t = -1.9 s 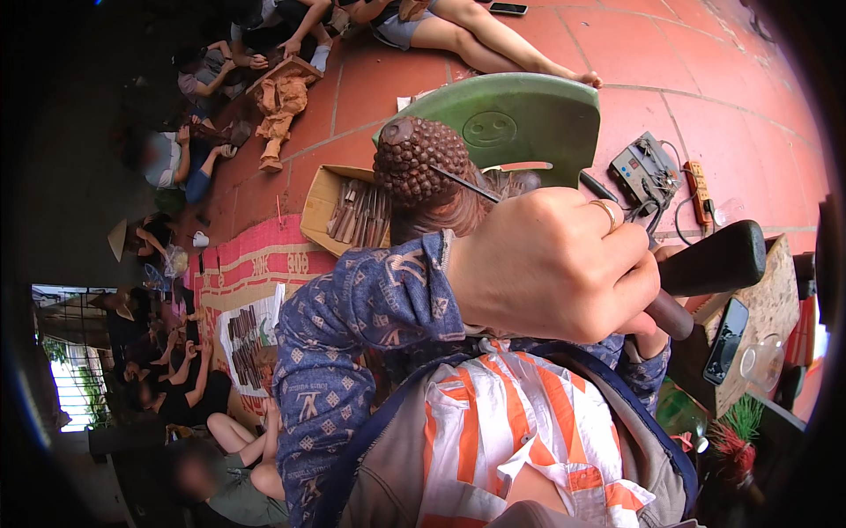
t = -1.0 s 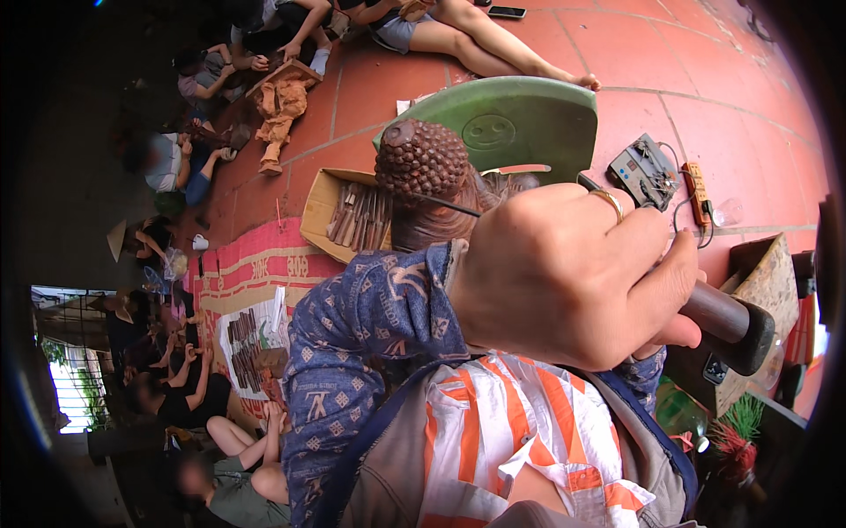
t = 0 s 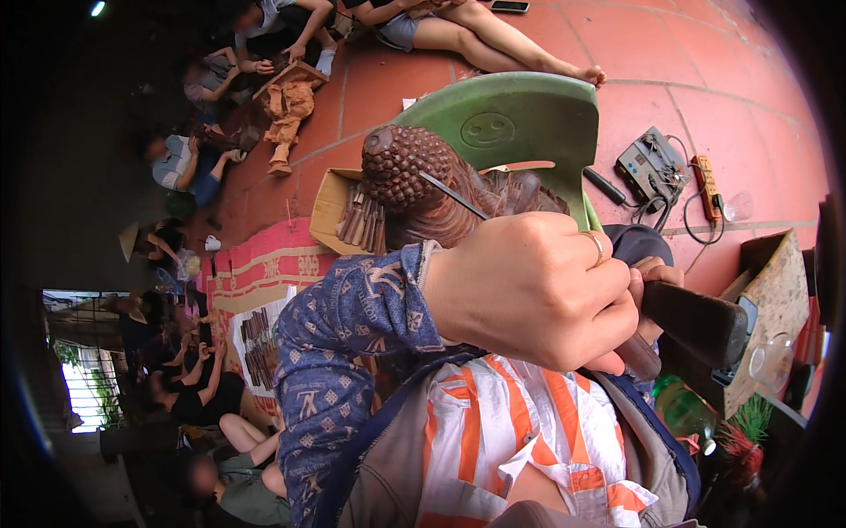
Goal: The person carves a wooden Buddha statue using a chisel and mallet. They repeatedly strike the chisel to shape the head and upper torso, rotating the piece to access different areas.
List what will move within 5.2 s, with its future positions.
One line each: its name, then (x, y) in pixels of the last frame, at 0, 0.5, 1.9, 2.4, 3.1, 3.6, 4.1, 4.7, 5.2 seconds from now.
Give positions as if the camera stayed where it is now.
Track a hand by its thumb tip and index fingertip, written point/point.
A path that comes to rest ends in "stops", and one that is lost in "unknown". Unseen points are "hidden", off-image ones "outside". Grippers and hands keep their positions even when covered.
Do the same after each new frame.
wooden-handled carving chisel: (634, 352) (658, 364) (685, 304) (687, 265) (688, 166) (696, 168) (677, 345) (655, 368) (651, 382)
dark wooden mallet: (687, 317) (698, 351) (719, 344) (713, 302) (693, 223) (703, 223) (733, 249) (735, 307) (706, 378)
left hand: (601, 349)/(599, 298) (604, 356)/(613, 297) (631, 294)/(637, 257) (633, 272)/(644, 222) (648, 185)/(631, 154) (657, 193)/(639, 151) (628, 307)/(650, 272) (607, 358)/(635, 283) (603, 377)/(624, 298)
right hand: (624, 270)/(642, 276) (645, 270)/(665, 279) (646, 263)/(662, 267) (645, 260)/(662, 246) (636, 227)/(648, 225) (649, 224)/(660, 222) (666, 238)/(678, 246) (664, 260)/(685, 265) (685, 275)/(708, 296)

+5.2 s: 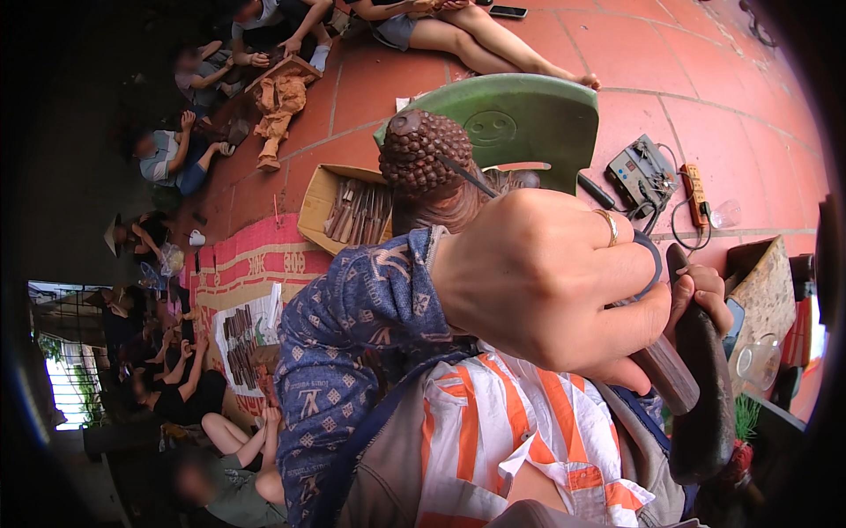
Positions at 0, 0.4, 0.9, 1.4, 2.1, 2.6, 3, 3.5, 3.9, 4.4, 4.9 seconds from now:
wooden-handled carving chisel: (661, 367) (656, 382) (619, 405) (589, 408) (556, 417) (581, 401) (615, 403) (625, 409) (508, 290) (665, 321) (733, 214)
dark wooden mallet: (702, 370) (706, 371) (699, 375) (672, 382) (647, 412) (666, 393) (665, 375) (680, 376) (691, 365) (692, 290) (706, 287)
left hand: (614, 365)/(635, 288) (608, 379)/(631, 300) (570, 382)/(585, 338) (563, 377)/(556, 334) (543, 402)/(531, 343) (553, 367)/(542, 335) (577, 393)/(585, 336) (587, 401)/(586, 330) (584, 392)/(598, 375) (620, 320)/(639, 280) (696, 228)/(682, 195)
right hand: (681, 274)/(702, 292) (680, 271)/(703, 293) (678, 280)/(699, 302) (663, 290)/(686, 311) (671, 321)/(689, 352) (678, 306)/(698, 330) (655, 289)/(681, 309) (666, 282)/(692, 302) (665, 275)/(690, 292) (617, 274)/(633, 276) (639, 268)/(657, 266)

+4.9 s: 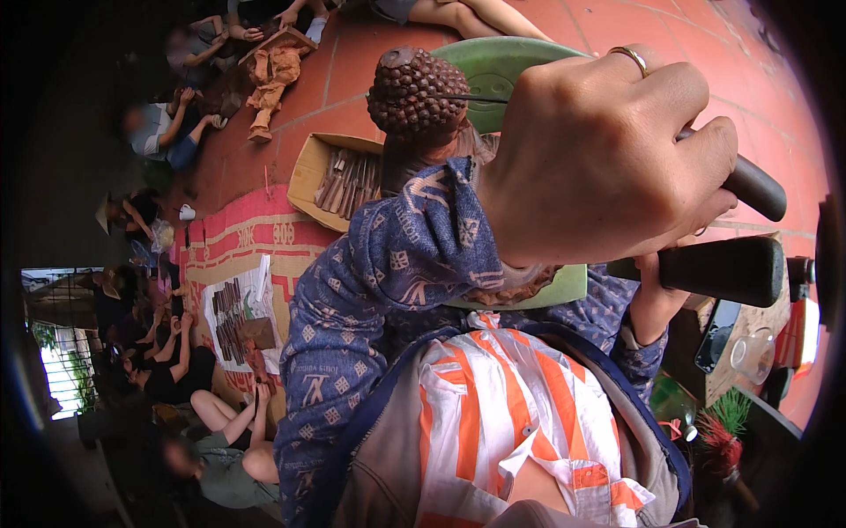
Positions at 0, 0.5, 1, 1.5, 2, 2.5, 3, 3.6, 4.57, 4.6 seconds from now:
wooden-handled carving chisel: (745, 180) (747, 149) (777, 136) hidden (600, 412) (595, 374) (583, 376) (561, 397) (553, 439) (555, 439)
dark wooden mallet: (707, 268) (735, 235) (776, 214) (798, 225) (724, 388) (704, 384) (670, 388) (655, 384) (682, 407) (683, 408)
left hand: (706, 194)/(693, 153) (699, 160)/(683, 124) (730, 164)/(711, 110) unknown
right hand: (638, 244)/(657, 242) (676, 217)/(691, 216) (720, 195)/(731, 189) (748, 199)/(765, 178) (704, 281)/(727, 297) (685, 285)/(706, 297) (685, 294)/(707, 320) (686, 288)/(705, 320) (723, 292)/(736, 332) (723, 292)/(736, 332)

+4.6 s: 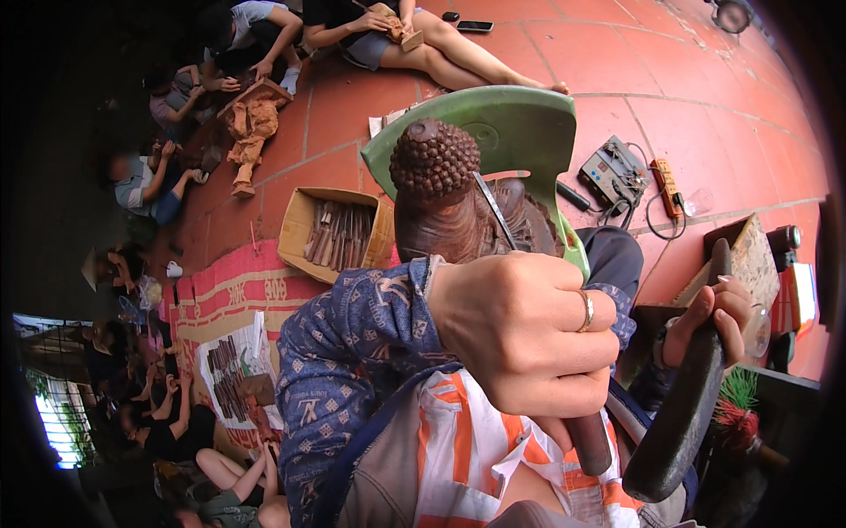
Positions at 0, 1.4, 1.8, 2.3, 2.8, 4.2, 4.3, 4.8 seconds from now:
wooden-handled carving chisel: (587, 436) (610, 429) (552, 435) (704, 294) (706, 251) (631, 413) (627, 421) (546, 463)
dark wooden mallet: (690, 389) (721, 415) (705, 426) (736, 337) (737, 307) (722, 366) (722, 371) (678, 438)
left hand: (577, 422)/(576, 359) (578, 419)/(567, 347) (547, 424)/(545, 361) (659, 306)/(678, 240) (663, 268)/(660, 214) (590, 387)/(597, 336) (586, 396)/(591, 344) (536, 451)/(542, 366)
right hand: (707, 284)/(724, 315) (747, 296)/(764, 334) (745, 315)/(757, 354) (665, 272)/(693, 246) (665, 243)/(667, 231) (693, 266)/(716, 287) (696, 269)/(720, 291) (744, 328)/(745, 377)

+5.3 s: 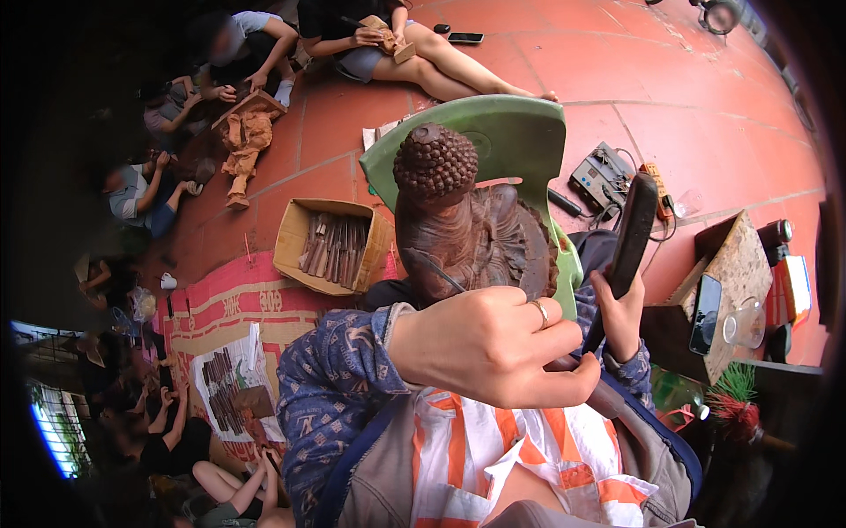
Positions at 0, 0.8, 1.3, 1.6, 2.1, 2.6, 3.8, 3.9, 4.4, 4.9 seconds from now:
wooden-handled carving chisel: (568, 370) (607, 325) (431, 266) (365, 294) (281, 284) (297, 281) (228, 92) (151, 153) (287, 304) (285, 306)
dark wooden mallet: (627, 251) (556, 253) (563, 224) stops
dark wooden Buddha statue: (469, 227) (469, 227) (469, 227) (469, 227) (462, 246) (454, 250) (460, 245) stops
left hand: (546, 369)/(574, 357) (567, 338)/(585, 293) (497, 312)/(458, 254) (486, 308)/(462, 285) (413, 189)/(366, 174) (414, 179)/(368, 171) (403, 214)/(325, 166) (341, 198)/(274, 177) (410, 184)/(364, 174) (417, 179)/(425, 158)
right hand: (592, 278)/(605, 269) (556, 297)/(572, 265) (528, 324)/(531, 316) (508, 307)/(517, 298) (410, 251)/(431, 114) (396, 231)/(408, 139) stops

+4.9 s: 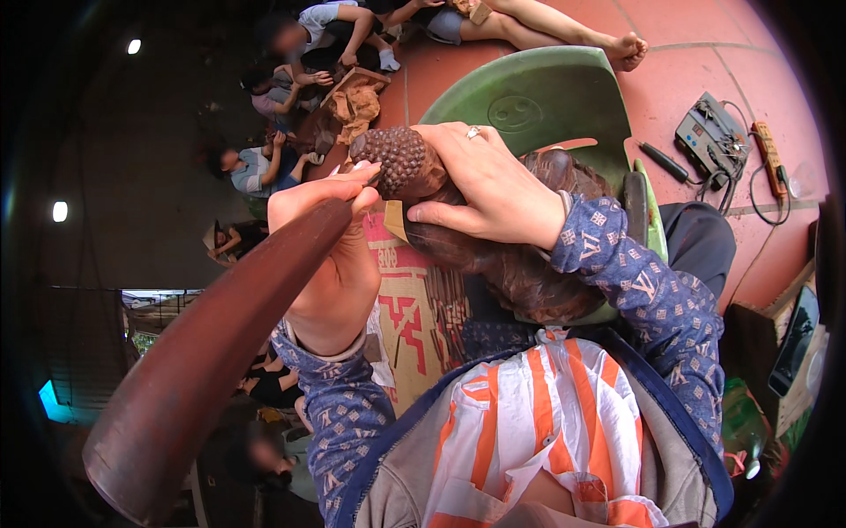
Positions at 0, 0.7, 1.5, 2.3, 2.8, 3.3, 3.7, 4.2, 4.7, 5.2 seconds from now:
wooden-handled carving chisel: (251, 297) (152, 232) (594, 227) (594, 300) (657, 276) (646, 228) (649, 180) (627, 235) (567, 211) (369, 310)
dark wooden Buddha statue: (492, 224) (493, 225) (468, 217) (468, 217) (492, 224) (494, 217) (496, 203) (487, 187) stops
left hand: (372, 188)/(364, 173) (234, 247)/(238, 230) (454, 287)/(453, 266) (438, 259)/(424, 244) (505, 153)/(414, 102) (480, 162)/(424, 115) (474, 173)/(426, 101) (497, 258)/(472, 230) (523, 314)/(525, 290) (472, 294)/(454, 285)
right hand: (417, 215)/(410, 132) (416, 214)/(408, 132) (501, 282)/(512, 236) (547, 308)/(533, 286) (650, 271)/(612, 219) (580, 234)/(585, 192) (566, 173)/(580, 168) (514, 241)/(540, 239) (506, 325)/(542, 283) (508, 275)/(520, 261)

